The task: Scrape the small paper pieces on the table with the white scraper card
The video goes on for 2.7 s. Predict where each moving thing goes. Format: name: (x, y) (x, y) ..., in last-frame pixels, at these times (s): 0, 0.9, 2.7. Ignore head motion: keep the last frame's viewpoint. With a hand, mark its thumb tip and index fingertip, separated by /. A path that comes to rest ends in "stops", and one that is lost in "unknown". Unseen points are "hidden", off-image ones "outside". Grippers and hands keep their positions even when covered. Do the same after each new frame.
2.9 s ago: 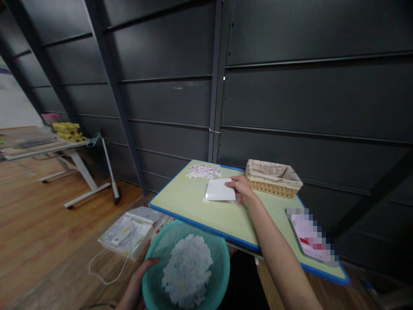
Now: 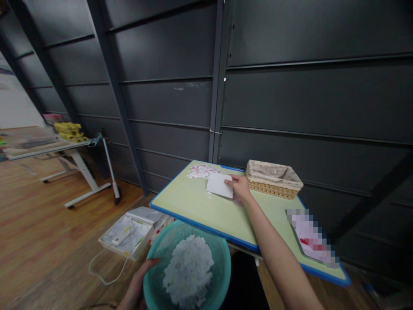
white scraper card: (219, 185) (223, 186) (213, 196)
right hand: (226, 181)/(224, 178) (230, 183)/(228, 181) (223, 204)/(217, 201)

